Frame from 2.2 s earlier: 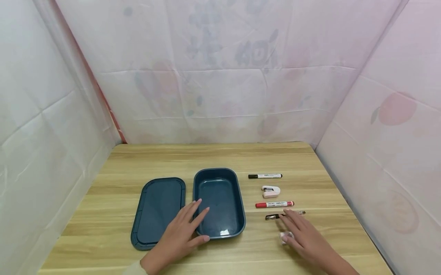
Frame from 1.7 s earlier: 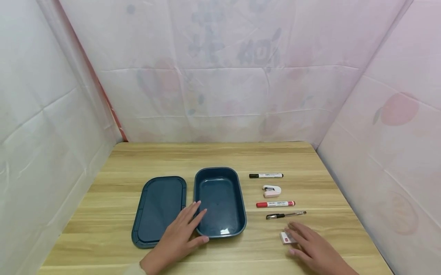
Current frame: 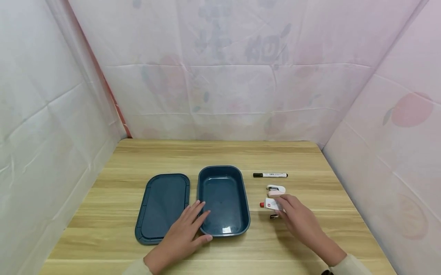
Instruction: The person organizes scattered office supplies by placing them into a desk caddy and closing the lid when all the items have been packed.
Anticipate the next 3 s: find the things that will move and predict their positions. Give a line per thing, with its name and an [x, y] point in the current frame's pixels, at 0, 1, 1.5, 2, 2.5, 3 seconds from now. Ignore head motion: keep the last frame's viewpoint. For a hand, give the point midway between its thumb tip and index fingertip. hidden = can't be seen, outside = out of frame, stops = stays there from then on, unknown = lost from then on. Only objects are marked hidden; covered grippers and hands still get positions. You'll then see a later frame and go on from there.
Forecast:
white eraser: [273, 204] [235, 184] [217, 182] [214, 182] stops
right hand: [280, 205] [241, 187] [223, 183] [220, 183] stops

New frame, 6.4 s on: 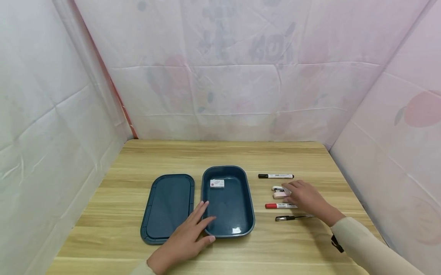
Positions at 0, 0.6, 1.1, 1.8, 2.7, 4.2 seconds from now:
small white and pink stapler: [281, 192] [281, 192] [281, 188] [258, 179] [237, 180] [232, 183]
right hand: [289, 195] [289, 195] [288, 189] [265, 184] [242, 182] [238, 185]

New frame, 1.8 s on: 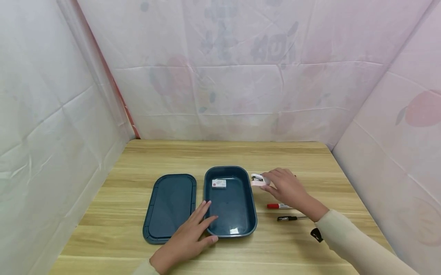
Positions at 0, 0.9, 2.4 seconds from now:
small white and pink stapler: [260, 180] [239, 180] [234, 183]
right hand: [267, 184] [244, 182] [240, 185]

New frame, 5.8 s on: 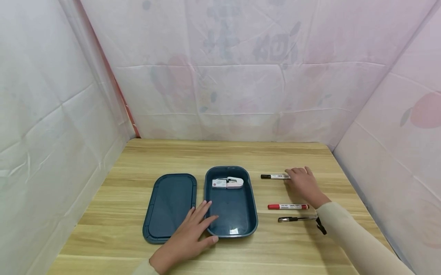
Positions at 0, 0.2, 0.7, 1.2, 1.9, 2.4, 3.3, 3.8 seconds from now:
black-capped white marker: [279, 176] [279, 176] [279, 176] [278, 176] [277, 175] [272, 170] [259, 169] [246, 174]
right hand: [291, 178] [294, 179] [295, 179] [295, 182] [294, 181] [290, 178] [276, 177] [262, 180]

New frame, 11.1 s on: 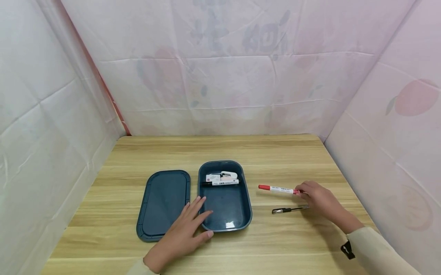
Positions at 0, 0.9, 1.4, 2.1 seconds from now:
red-capped white marker: [279, 189] [266, 181] [251, 181] [232, 185]
right hand: [303, 196] [288, 188] [274, 186] [254, 188]

